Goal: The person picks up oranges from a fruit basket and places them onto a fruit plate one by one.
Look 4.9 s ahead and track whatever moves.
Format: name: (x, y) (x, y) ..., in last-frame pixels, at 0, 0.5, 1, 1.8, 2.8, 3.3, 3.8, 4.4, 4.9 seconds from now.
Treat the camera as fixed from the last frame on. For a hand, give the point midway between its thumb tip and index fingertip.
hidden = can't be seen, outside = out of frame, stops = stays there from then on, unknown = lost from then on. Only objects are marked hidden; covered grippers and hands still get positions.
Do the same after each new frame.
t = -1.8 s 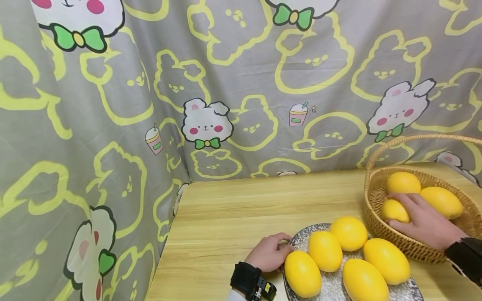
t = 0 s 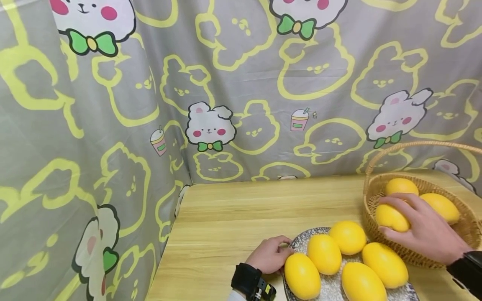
oval yellow-orange fruit: (393, 218) (383, 228) (375, 236) (358, 256) (342, 278) (339, 283) (336, 287) stops
oval yellow-orange fruit: (325, 254) (325, 254) (325, 254) (325, 254) (325, 254) (325, 254) (317, 243) stops
right hand: (385, 216) (374, 227) (364, 237) (348, 261) (332, 289) (330, 293) (328, 296) (329, 299) outside

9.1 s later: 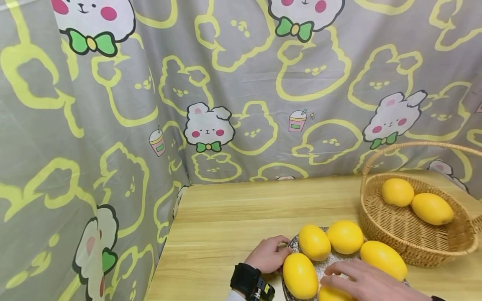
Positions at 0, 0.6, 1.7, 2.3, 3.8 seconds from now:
right hand: (333, 300) (344, 294) (372, 251) (390, 234) (431, 218)

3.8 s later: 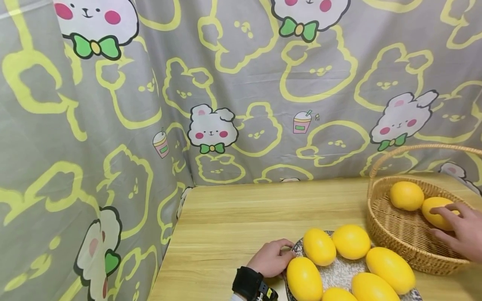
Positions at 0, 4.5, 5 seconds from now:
oval yellow-orange fruit: (441, 213) (431, 227) (431, 226)
right hand: (442, 223) (427, 226) (427, 225)

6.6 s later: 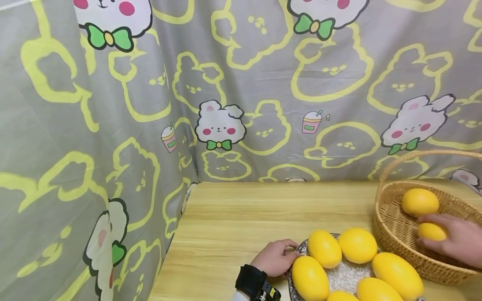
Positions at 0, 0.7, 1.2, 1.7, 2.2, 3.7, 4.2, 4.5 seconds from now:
oval yellow-orange fruit: (434, 233) (436, 238) (437, 240) (438, 248) (434, 264) outside outside outside
right hand: (425, 228) (423, 234) (423, 236) (423, 243) (417, 260) outside outside outside

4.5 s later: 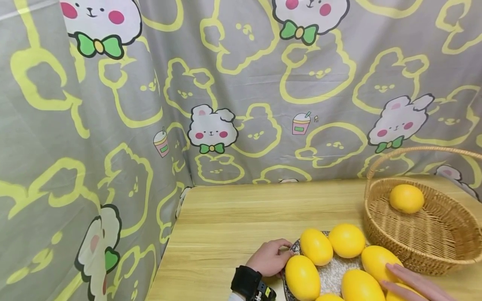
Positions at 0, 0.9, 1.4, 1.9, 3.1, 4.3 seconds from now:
oval yellow-orange fruit: (406, 295) (393, 297) stops
right hand: outside outside outside outside (390, 296) (411, 275)

